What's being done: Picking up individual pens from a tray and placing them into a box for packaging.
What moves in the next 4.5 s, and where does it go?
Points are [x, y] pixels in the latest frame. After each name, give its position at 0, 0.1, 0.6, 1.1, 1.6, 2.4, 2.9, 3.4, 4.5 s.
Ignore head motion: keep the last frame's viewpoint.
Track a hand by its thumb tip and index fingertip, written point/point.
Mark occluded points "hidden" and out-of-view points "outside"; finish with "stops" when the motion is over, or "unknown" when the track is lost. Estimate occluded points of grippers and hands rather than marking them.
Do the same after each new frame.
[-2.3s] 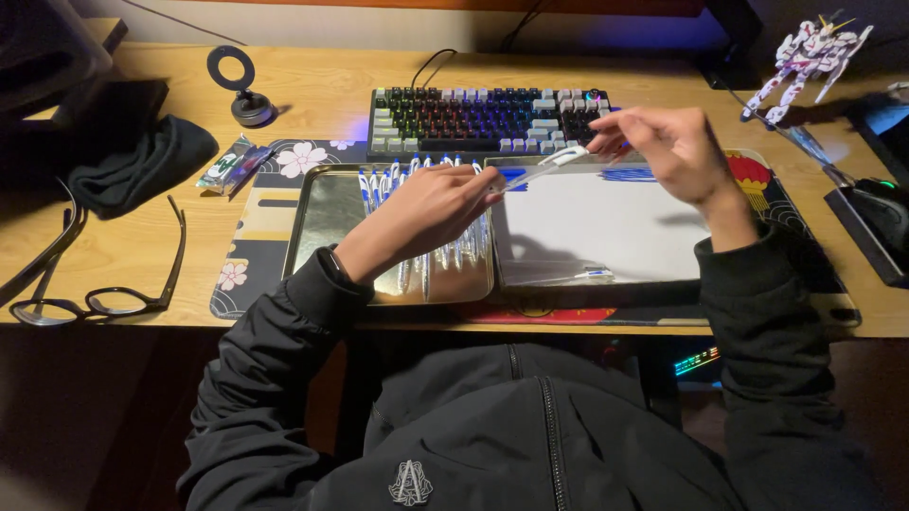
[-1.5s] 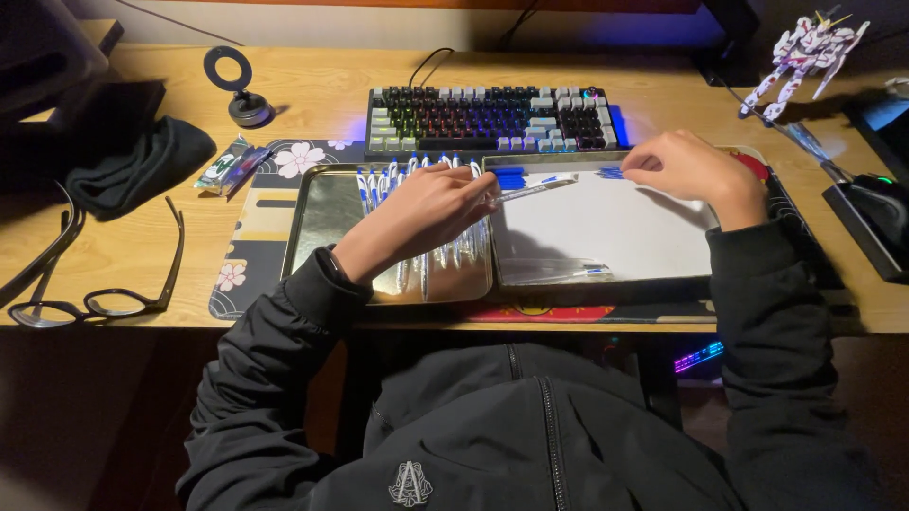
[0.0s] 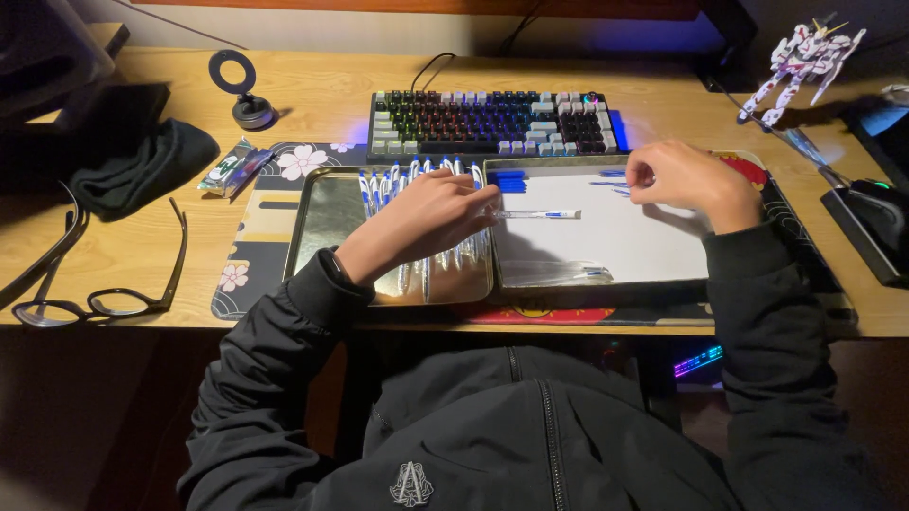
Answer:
blue ink refill: hidden hidden hidden hidden hidden [653, 162] [627, 177] [614, 184] [574, 196]
right hand: [634, 194]/[638, 196] [629, 197]/[631, 193] [634, 199]/[637, 200] [643, 193]/[646, 199] [646, 183]/[646, 186] [633, 180]/[628, 165] [616, 193]/[612, 180] [608, 198]/[604, 186] [597, 198]/[587, 191]

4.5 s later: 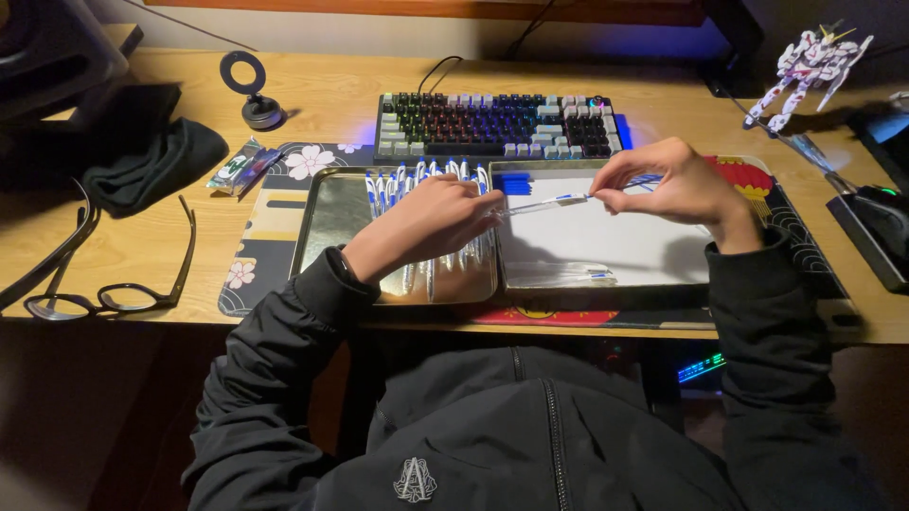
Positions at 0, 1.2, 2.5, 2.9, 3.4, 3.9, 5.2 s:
right hand: [602, 200]/[592, 194] [669, 205]/[667, 206] [662, 279]/[684, 295] [647, 245]/[640, 248] [525, 209]/[524, 203] [525, 213]/[522, 204] [571, 151]/[582, 165]

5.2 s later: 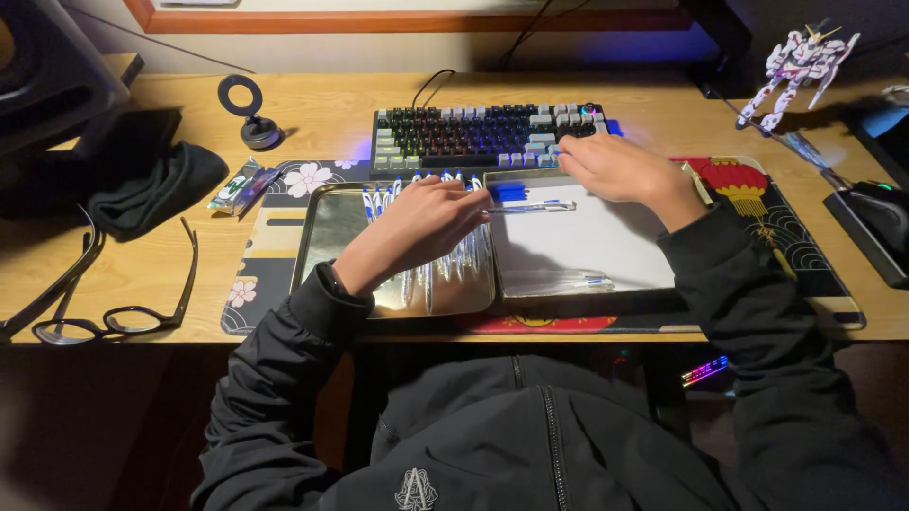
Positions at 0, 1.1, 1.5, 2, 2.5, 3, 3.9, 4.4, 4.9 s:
clear pen barrel with white clip: [527, 209] [526, 211] [525, 211] [525, 189] [522, 176] stops
small blue pen plunger: hidden hidden hidden [592, 115] [576, 151] hidden hidden hidden hidden
left hand: [481, 217]/[486, 209] [482, 217]/[487, 209] [480, 218]/[485, 210] [485, 210]/[476, 199] stops
right hand: [561, 159]/[573, 172] [559, 164]/[566, 170] [560, 166]/[567, 172] [581, 128]/[572, 142] [586, 149]/[570, 150] [565, 160]/[569, 166] [564, 160]/[567, 153] [582, 146]/[566, 143] [585, 162]/[563, 158]

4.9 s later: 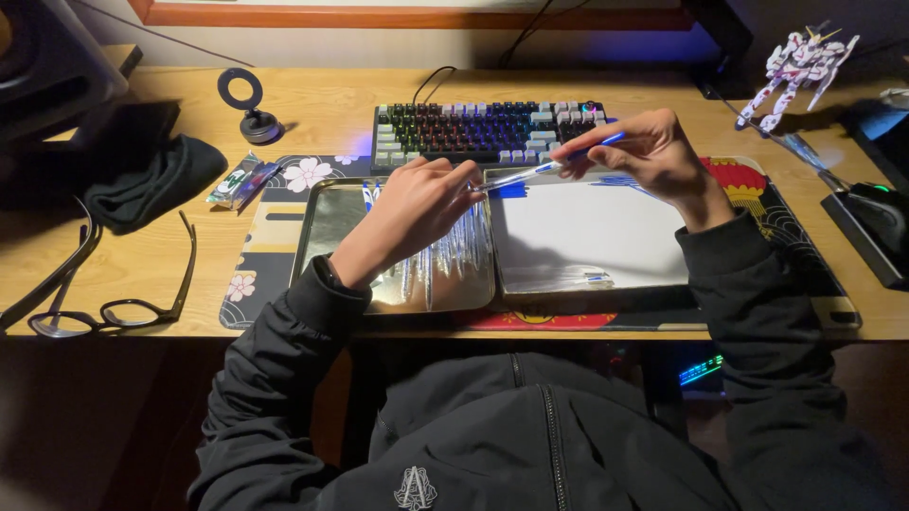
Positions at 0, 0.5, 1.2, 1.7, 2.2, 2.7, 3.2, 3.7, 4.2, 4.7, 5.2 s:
clear pen barrel with white clip: hidden hidden hidden hidden hidden hidden [560, 272] [560, 272] [558, 268] [558, 234] [529, 197]
blue pen push button: [606, 142] [609, 135] [588, 155] hidden hidden hidden hidden hidden hidden hidden hidden
left hand: [477, 197]/[473, 190] [486, 206]/[482, 197] [486, 206]/[482, 196] [486, 208]/[479, 199] [483, 205]/[477, 197] [474, 191]/[470, 191] [434, 218]/[428, 161] [425, 177]/[424, 144] [431, 177]/[430, 148] [444, 181]/[444, 177] [472, 209]/[481, 205]
right hand: [587, 157]/[565, 152] [591, 153]/[566, 144] [566, 173]/[536, 164] [578, 166]/[534, 172] [546, 194]/[533, 182] [543, 180]/[522, 157] [553, 182]/[537, 179] [571, 276]/[563, 261] [560, 269]/[558, 262] [557, 226]/[557, 217] [539, 207]/[519, 183]

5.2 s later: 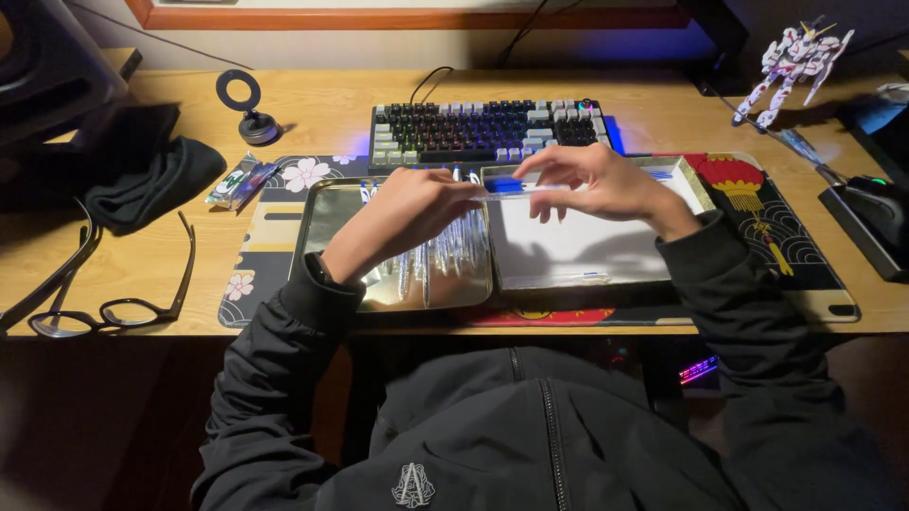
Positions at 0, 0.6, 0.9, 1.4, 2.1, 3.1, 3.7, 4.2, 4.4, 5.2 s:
clear pen barrel with white clip: [523, 194] [513, 197] [514, 194] [509, 202] [513, 194] [509, 179] [502, 179] [504, 177] [500, 183] [507, 186]
shallow white-lined box: [606, 230] [606, 230] [606, 230] [606, 230] [606, 230] [623, 211] [616, 226] stops
left hand: [466, 206]/[476, 203] [469, 197]/[476, 189] [472, 200]/[477, 185] [470, 202]/[474, 188] [473, 198]/[476, 187] [461, 184]/[464, 185] [459, 183]/[464, 180] [466, 185]/[467, 174] [468, 191]/[466, 182] [467, 195]/[471, 183]
right hand: [533, 204]/[513, 181] [665, 272]/[652, 258] [658, 277]/[665, 284] [660, 311]/[635, 298] [601, 315]/[595, 250] [554, 274]/[544, 246] [563, 312]/[551, 281] [698, 225]/[691, 213] [685, 228]/[681, 221] [656, 190]/[640, 179]

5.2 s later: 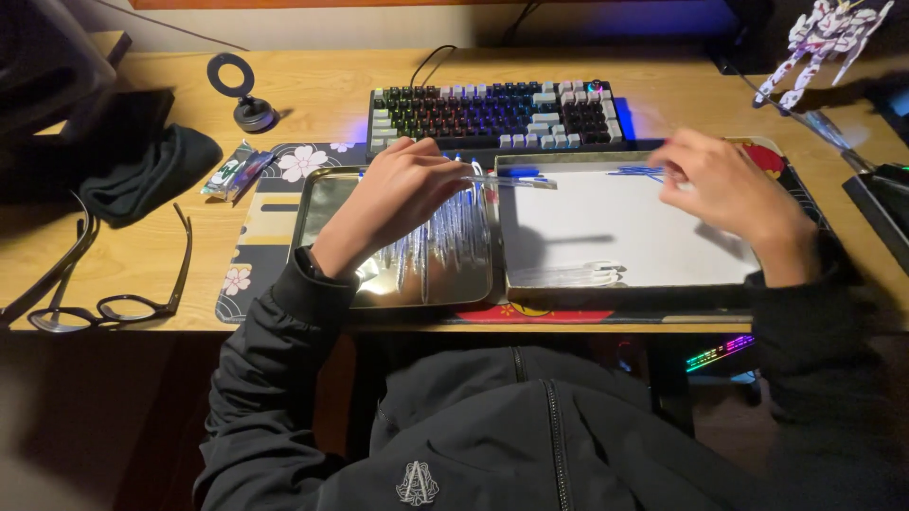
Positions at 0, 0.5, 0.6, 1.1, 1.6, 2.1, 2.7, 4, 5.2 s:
clear pen barrel with white clip: [508, 180] [523, 160] [523, 155] [531, 163] [536, 171] [533, 161] [531, 168] [527, 187] [525, 200]
left hand: [467, 189]/[471, 176] [469, 186]/[474, 170] [469, 186]/[471, 173] [468, 190]/[471, 182] [473, 196]/[473, 195] [472, 196]/[470, 191] [472, 195]/[470, 189] [483, 212]/[475, 217] [480, 219]/[483, 211]
right hand: [669, 182]/[652, 170] [588, 150]/[589, 145] [590, 151]/[586, 145] [598, 151]/[593, 136] [583, 151]/[586, 140] [588, 153]/[591, 140] [588, 160]/[589, 152] [562, 177]/[568, 165] [668, 201]/[672, 199]

